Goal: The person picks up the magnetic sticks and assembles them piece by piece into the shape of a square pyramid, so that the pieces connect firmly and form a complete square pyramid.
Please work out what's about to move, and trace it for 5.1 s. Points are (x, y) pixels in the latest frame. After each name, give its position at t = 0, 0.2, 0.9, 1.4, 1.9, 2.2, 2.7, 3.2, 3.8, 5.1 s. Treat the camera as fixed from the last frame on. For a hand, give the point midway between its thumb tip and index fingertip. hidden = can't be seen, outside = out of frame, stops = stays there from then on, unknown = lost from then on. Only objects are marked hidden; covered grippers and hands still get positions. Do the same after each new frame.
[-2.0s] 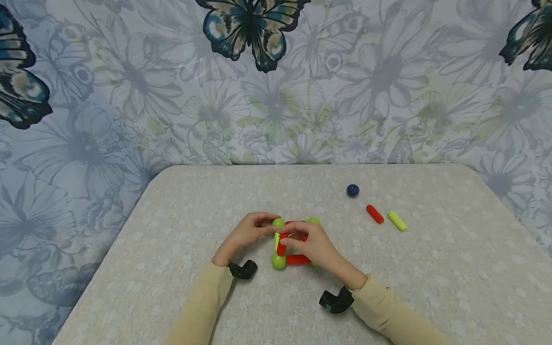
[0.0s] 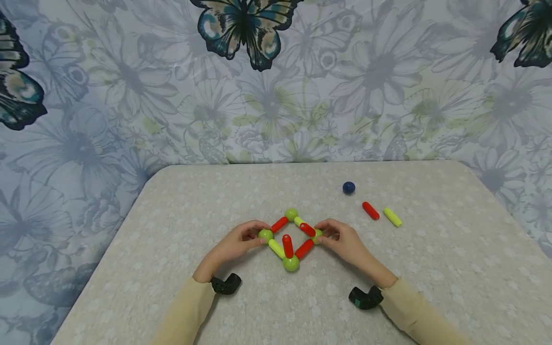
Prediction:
red magnetic stick: (287, 246) (295, 242) (304, 230) (304, 229) (305, 230) (305, 230) (305, 230) (305, 230) (305, 230) (313, 218)
red magnetic stick: (371, 211) (371, 211) (371, 211) (367, 210) (353, 211) (332, 218) (288, 241) (274, 237) (276, 233) (300, 243)
left hand: (261, 234) (260, 239) (262, 243) (266, 213) (265, 214) (265, 214) (265, 214) (266, 215) (266, 216) (265, 237)
right hand: (308, 234) (307, 223) (312, 200) (356, 206) (343, 205) (324, 213) (281, 236) (265, 238) (266, 231) (309, 220)

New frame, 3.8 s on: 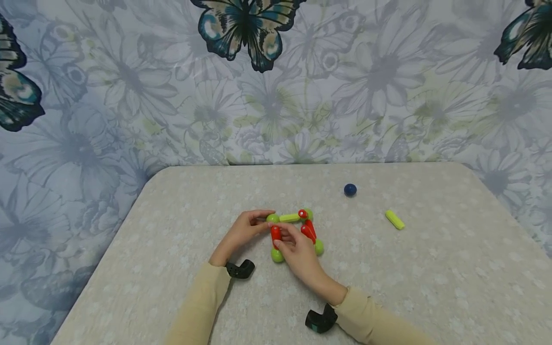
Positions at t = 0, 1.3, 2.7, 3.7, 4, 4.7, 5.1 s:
red magnetic stick: (308, 233) (314, 221) (308, 214) stops
red magnetic stick: (277, 237) (301, 247) (312, 241) stops
yellow-green magnetic stick: (395, 219) (395, 219) (384, 214) (301, 224) (272, 249) (284, 240) (287, 242)
left hand: (267, 218) (266, 240) (272, 220) stops
right hand: (267, 234) (310, 223) (374, 214) (291, 224) (264, 249) (276, 235) (277, 237)

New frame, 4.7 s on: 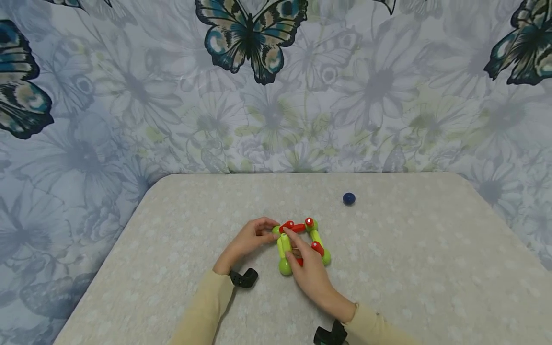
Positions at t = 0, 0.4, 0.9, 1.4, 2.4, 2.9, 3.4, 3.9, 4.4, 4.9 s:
square magnetic frame with green balls: (300, 245) (300, 245) (300, 247) (299, 257) (297, 261) stops
red magnetic stick: (310, 224) (310, 224) (308, 225) (310, 234) (310, 235) (310, 235) (307, 240) stops
red magnetic stick: (317, 249) (317, 249) (317, 252) (314, 262) (309, 254) (308, 263) stops
yellow-green magnetic stick: (285, 247) (288, 249) (285, 253) (285, 257) (287, 259) (286, 262) stops
left hand: (272, 230) (272, 230) (271, 233) (270, 240) (282, 261) (271, 237) (280, 243) (279, 245) (272, 245) (280, 270)
right hand: (277, 242) (278, 245) (276, 253) (303, 261) (298, 258) (310, 233) (299, 242) stops

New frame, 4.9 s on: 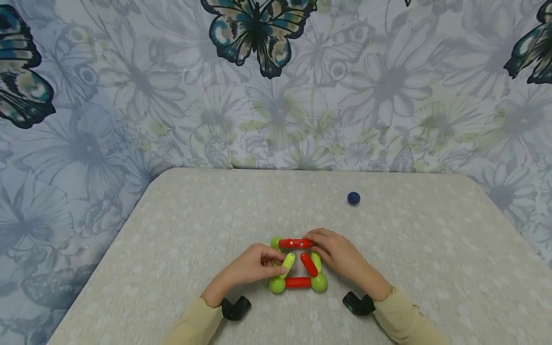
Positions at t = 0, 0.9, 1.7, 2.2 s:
dark blue magnetic ball: (354, 198) (350, 201) (298, 243) (296, 249)
right hand: (299, 244) (339, 204) (286, 245) (286, 248)

